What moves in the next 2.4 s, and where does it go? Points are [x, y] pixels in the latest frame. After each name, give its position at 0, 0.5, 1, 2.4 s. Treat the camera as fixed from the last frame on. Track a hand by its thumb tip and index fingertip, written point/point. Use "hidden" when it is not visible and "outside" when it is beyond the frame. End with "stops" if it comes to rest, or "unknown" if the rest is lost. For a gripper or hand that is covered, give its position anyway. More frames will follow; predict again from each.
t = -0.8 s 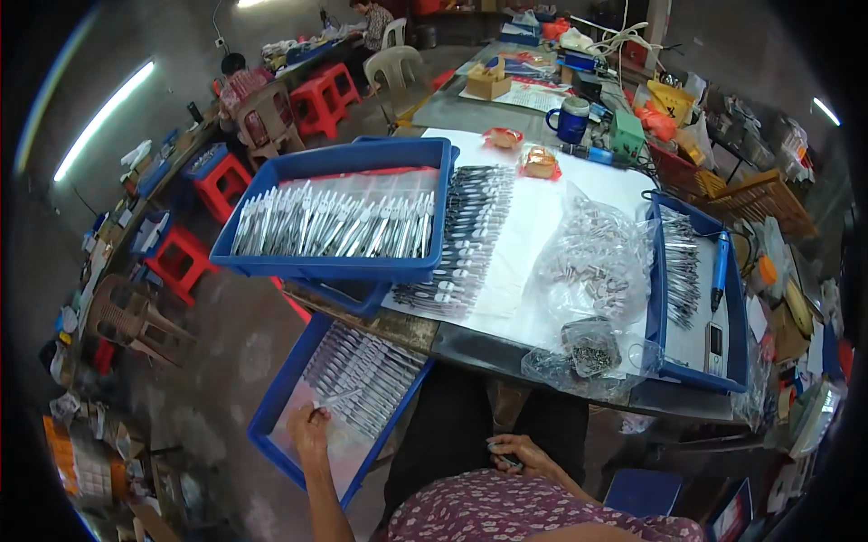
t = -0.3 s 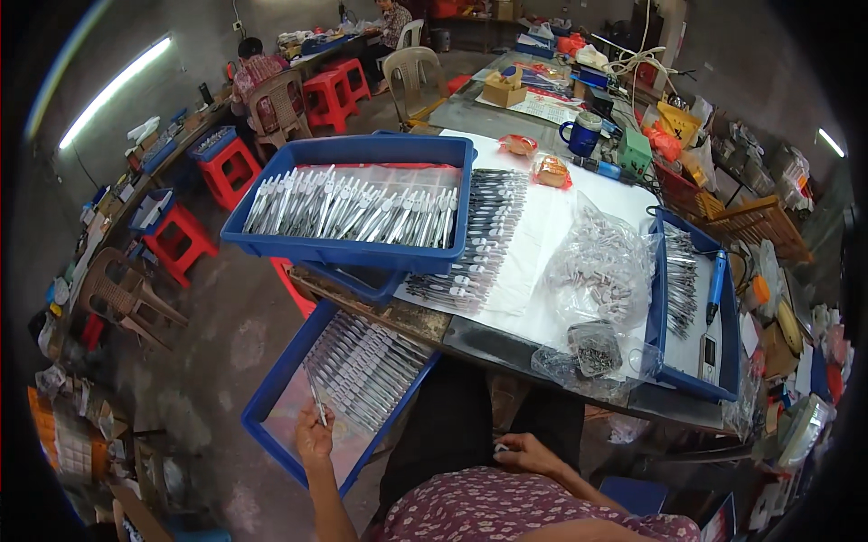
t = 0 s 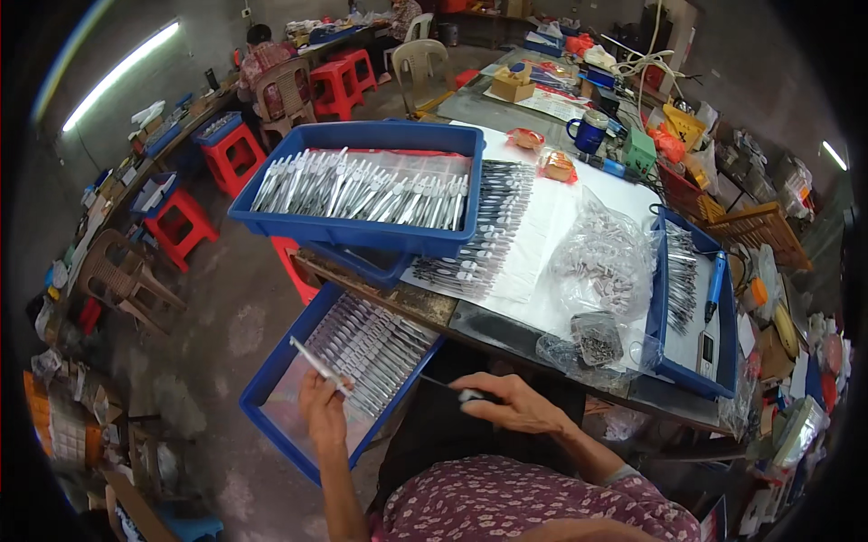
slim silver pen-like instrument: [320, 366] [288, 344] [364, 320] [317, 382]
small screwdriver: [464, 394] [437, 413] [449, 412] [483, 427]
left hand: [330, 378]/[326, 364] [333, 364]/[302, 337] [388, 348]/[372, 321] [326, 392]/[321, 384]
right hand: [467, 410]/[455, 391] [444, 429]/[428, 407] [454, 424]/[433, 404] [485, 434]/[480, 430]

